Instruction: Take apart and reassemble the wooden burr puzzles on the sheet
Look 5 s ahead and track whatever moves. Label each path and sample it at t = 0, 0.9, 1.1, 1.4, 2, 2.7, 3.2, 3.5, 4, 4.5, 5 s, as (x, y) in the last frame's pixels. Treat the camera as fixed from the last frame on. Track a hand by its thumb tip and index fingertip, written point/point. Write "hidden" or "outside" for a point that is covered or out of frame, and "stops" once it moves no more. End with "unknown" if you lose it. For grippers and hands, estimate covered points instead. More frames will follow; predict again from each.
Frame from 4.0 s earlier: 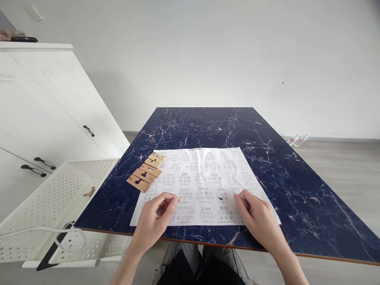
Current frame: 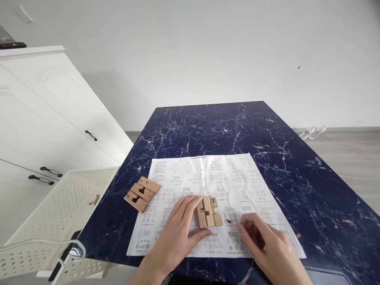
light notched wooden block marked 1: (201, 216) (174, 204) (183, 210) (182, 210) (181, 211) (180, 226) (182, 231) (189, 234) (188, 242) (188, 241) (175, 223)
light notched wooden block marked 3: (216, 211) (226, 213) (226, 219) (211, 219) (184, 219) (186, 211) (182, 215) (188, 215) (187, 222) (188, 223) (176, 213)
left hand: (211, 232)/(205, 197) (176, 194)/(187, 197) (182, 197)/(193, 212) (181, 199)/(193, 207) (168, 199)/(187, 208) (169, 208)/(194, 217) (177, 214)/(200, 218) (200, 260)/(194, 204) (201, 269)/(198, 215) (199, 263)/(196, 214) (183, 234)/(182, 208)
right hand: (238, 226)/(242, 230) (227, 226)/(224, 218) (223, 230)/(225, 226) (207, 222)/(208, 227) (192, 222)/(187, 218) (189, 216)/(185, 204) (189, 213)/(184, 206) (193, 210)/(187, 216) (192, 216)/(185, 225) (193, 216)/(185, 221) (208, 228)/(213, 205)

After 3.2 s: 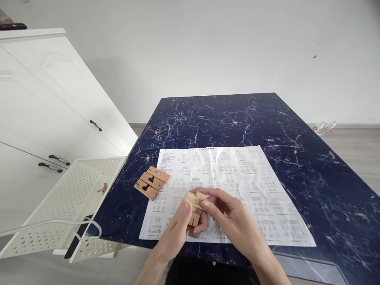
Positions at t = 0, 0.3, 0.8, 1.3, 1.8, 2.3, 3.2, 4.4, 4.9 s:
light notched wooden block marked 1: (195, 215) (203, 217) (204, 225) (202, 223) (188, 208) (190, 210) (193, 215) (203, 225) (202, 229)
light notched wooden block marked 2: (219, 194) (219, 194) (219, 194) (219, 194) (219, 194) (215, 202) (207, 210) (199, 215) (199, 218)
light notched wooden block marked 3: (195, 200) (201, 200) (202, 206) (201, 207) (188, 199) (190, 200) (191, 201) (197, 212) (193, 212)
left hand: (191, 199)/(211, 204) (216, 241)/(205, 190) (217, 249)/(211, 201) (214, 244)/(208, 200) (196, 218)/(192, 195) (199, 226)/(191, 193) (201, 233)/(191, 194) (214, 239)/(205, 203) (214, 245)/(205, 202)
right hand: (203, 199)/(195, 192) (208, 195)/(199, 202) (208, 200)/(198, 210) (208, 200)/(198, 206) (218, 214)/(222, 193) (215, 210)/(214, 188) (204, 217)/(208, 203) (217, 220)/(207, 216) (215, 223)/(209, 206)

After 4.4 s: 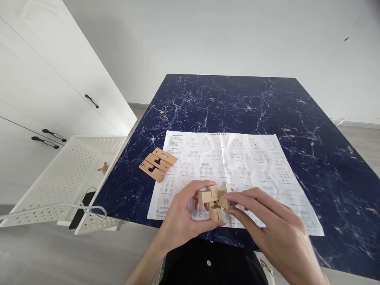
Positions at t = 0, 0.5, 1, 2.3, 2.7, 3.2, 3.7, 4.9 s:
light notched wooden block marked 1: (214, 209) (214, 213) (215, 217) (282, 151) stops
light notched wooden block marked 2: (223, 199) (218, 202) (221, 210) (282, 151) stops
light notched wooden block marked 3: (208, 196) (204, 195) (205, 205) (282, 151) stops
flat notched wooden plate marked 3: (152, 171) (152, 171) (152, 171) (152, 171) (152, 171) (152, 171) (163, 168) (220, 187)
flat notched wooden plate marked 1: (159, 163) (159, 163) (159, 163) (159, 163) (159, 163) (159, 163) (163, 161) (233, 184)
flat slotted wooden plate marked 2: (165, 156) (165, 156) (165, 156) (165, 156) (165, 156) (165, 156) (167, 154) (237, 185)
left hand: (227, 223)/(217, 188) (228, 228)/(217, 187) (228, 240)/(221, 191) (224, 215)/(222, 198) (190, 189)/(191, 180) (177, 167)/(152, 146) (175, 162)/(156, 145) (224, 206)/(218, 167)
right hand: (234, 205)/(223, 201) (232, 208)/(225, 190) (226, 200)/(225, 221) (296, 155)/(303, 154) (261, 198)/(257, 198) (254, 204)/(249, 204) (256, 204)/(250, 206) (251, 200)/(246, 199)

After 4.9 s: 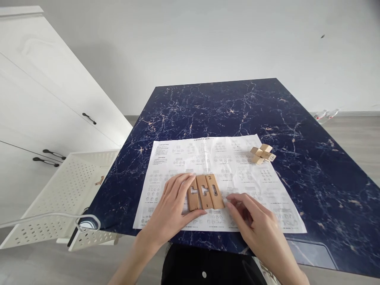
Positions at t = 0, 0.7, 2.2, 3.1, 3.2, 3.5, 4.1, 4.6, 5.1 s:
flat notched wooden plate marked 3: (194, 196) (175, 184) (181, 206) (195, 203) (197, 205) (198, 207) (194, 205) (194, 207) (191, 205)
flat notched wooden plate marked 1: (204, 192) (195, 188) stops
flat slotted wooden plate marked 2: (214, 191) (211, 190) (195, 187) (193, 198) (189, 204) (191, 209) (189, 212) (190, 215) (188, 216)
left hand: (206, 212)/(198, 175) (176, 194)/(176, 181) (182, 205)/(182, 227) (189, 206)/(191, 228) (189, 208)/(201, 219) (189, 209)/(197, 228) (187, 211)/(197, 224) (187, 210)/(190, 235) (185, 208)/(187, 234)
right hand: (229, 205)/(227, 204) (210, 195)/(220, 206) (217, 210)/(201, 185) (212, 221)/(199, 195) (209, 225)/(195, 200) (210, 227)/(198, 210) (206, 229)/(193, 220) (204, 228)/(198, 225) (203, 227)/(197, 227)

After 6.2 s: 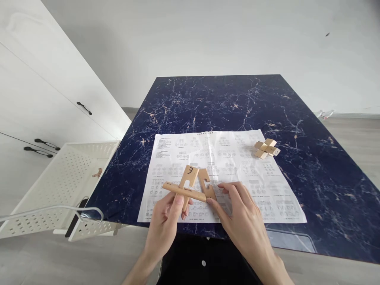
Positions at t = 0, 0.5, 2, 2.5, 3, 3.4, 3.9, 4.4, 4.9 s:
flat notched wooden plate marked 3: (187, 184) (182, 196) (171, 222) (172, 227) (195, 212) (279, 165) (281, 163) (278, 164) (278, 164)
flat notched wooden plate marked 1: (207, 184) (204, 179) (191, 217) (184, 223) (204, 214) (279, 169) (283, 169) (280, 171) (280, 171)
flat slotted wooden plate marked 2: (185, 192) (190, 202) (188, 213) (190, 220) (209, 211) (282, 168) (285, 167) (282, 169) (282, 169)
left hand: (183, 193)/(185, 217) (196, 204)/(200, 216) (196, 210)/(193, 218) unknown
right hand: (212, 196)/(219, 189) (207, 189)/(212, 193) (197, 224)/(193, 275) (189, 237)/outside (203, 232)/outside (271, 179)/(266, 196) (273, 180)/(277, 202) (245, 195)/(254, 214) (248, 195)/(253, 214)

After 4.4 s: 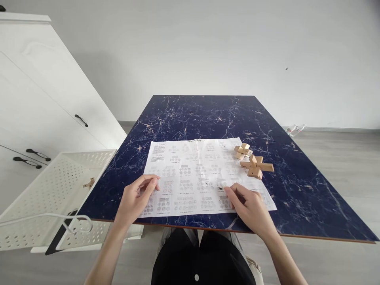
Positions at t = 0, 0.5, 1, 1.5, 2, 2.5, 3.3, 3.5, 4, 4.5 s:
light notched wooden block marked 1: (242, 151) (242, 151) (242, 151) (242, 151) (242, 151) (242, 151) (238, 153) (235, 145) (191, 159) (192, 156)
light notched wooden block marked 2: (243, 150) (243, 150) (243, 150) (243, 150) (243, 150) (243, 150) (238, 150) (234, 143) (190, 155) (192, 152)
light notched wooden block marked 3: (243, 151) (243, 151) (243, 151) (243, 151) (243, 151) (243, 151) (238, 152) (234, 144) (189, 156) (192, 153)
left hand: (158, 181)/(159, 183) (157, 183)/(158, 186) (155, 183)/(156, 185) (156, 183)/(156, 186) (179, 159)/(180, 160) (175, 147)/(169, 155) (181, 153)/(174, 161) (182, 154)/(176, 162) (195, 167)/(192, 147) (193, 164)/(193, 143)
right hand: (225, 188)/(235, 205) (227, 186)/(234, 204) (226, 187)/(234, 205) (225, 188)/(232, 205) (224, 189)/(231, 205) (224, 188)/(231, 206) (241, 149)/(248, 154) (239, 142)/(243, 148) (195, 156)/(196, 152) (200, 155)/(196, 152)

